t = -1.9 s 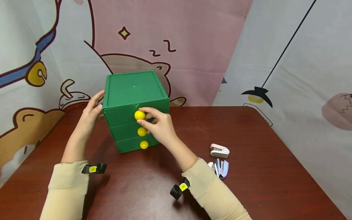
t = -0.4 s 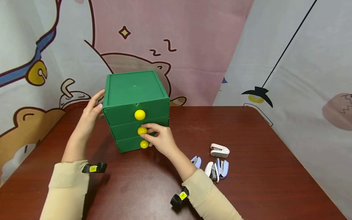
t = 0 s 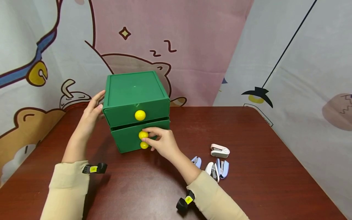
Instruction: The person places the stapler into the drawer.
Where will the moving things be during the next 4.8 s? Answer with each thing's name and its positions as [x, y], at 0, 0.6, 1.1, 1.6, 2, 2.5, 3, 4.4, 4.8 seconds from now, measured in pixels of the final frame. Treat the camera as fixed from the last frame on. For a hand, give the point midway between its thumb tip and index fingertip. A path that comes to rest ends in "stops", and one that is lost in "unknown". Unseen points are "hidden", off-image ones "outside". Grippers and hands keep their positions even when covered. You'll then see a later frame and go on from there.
green drawer with yellow knob: [140, 133] [144, 145] [144, 154] stops
light blue mini stapler: [196, 163] [196, 163] [196, 163] [196, 163] [196, 163] [196, 163] [194, 165] [194, 152] [191, 139]
right hand: [145, 136] [149, 151] [150, 160] [157, 159] [179, 157] [193, 158] [196, 165] [193, 154] [189, 141]

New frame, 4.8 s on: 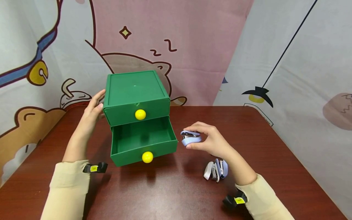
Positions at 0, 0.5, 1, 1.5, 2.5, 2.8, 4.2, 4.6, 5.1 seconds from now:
light blue mini stapler: [191, 138] [176, 128] [164, 127] [161, 130] [155, 141] stops
pale pink mini stapler: [222, 149] [222, 149] [222, 149] [222, 149] [222, 149] hidden [220, 150] [220, 150] [216, 141]
right hand: [189, 140] [174, 130] [161, 128] [160, 130] [173, 130] [187, 135] [220, 150] [219, 150] [215, 141]

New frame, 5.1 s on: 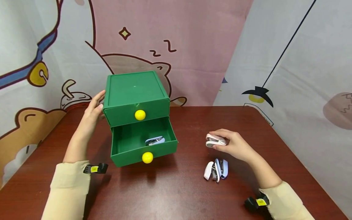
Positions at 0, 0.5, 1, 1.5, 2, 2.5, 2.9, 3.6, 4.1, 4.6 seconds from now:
pale pink mini stapler: [216, 141] [205, 135] [189, 131] [167, 130] [148, 134] [133, 138] [130, 140] [128, 147] stops
right hand: [215, 141] [205, 135] [188, 130] [166, 131] [146, 135] [132, 138] [129, 140] [130, 139] [149, 146] [174, 148]

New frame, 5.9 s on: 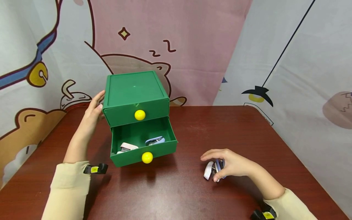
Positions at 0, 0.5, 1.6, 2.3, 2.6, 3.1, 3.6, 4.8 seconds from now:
white mini stapler: [211, 171] [211, 171] [205, 161] [189, 140] [179, 135] [160, 131] [148, 131] [137, 137]
right hand: [212, 171] [214, 176] [207, 163] [190, 143] [180, 137] [159, 133] [147, 133] [134, 132]

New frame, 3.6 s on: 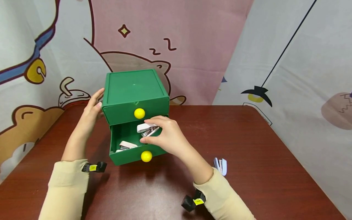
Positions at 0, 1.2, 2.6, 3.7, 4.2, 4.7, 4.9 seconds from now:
green drawer with yellow knob: [143, 153] [143, 153] [143, 153] [143, 153] [143, 151] [141, 139] [140, 133]
white mini stapler: [148, 130] [136, 135] stops
right hand: [146, 131] [134, 131] [144, 146] [148, 161] [147, 156] [146, 142] [145, 136]

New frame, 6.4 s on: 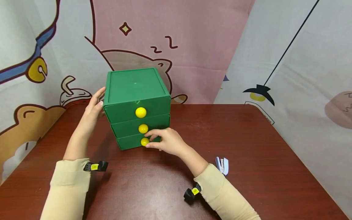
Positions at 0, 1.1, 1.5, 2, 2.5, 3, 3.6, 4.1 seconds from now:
green drawer with yellow knob: [141, 141] [142, 141] [143, 147] [146, 157] [148, 163] stops
right hand: [149, 142] [147, 144] [149, 151] [151, 162] [153, 169] [156, 170] [181, 161] [206, 157]

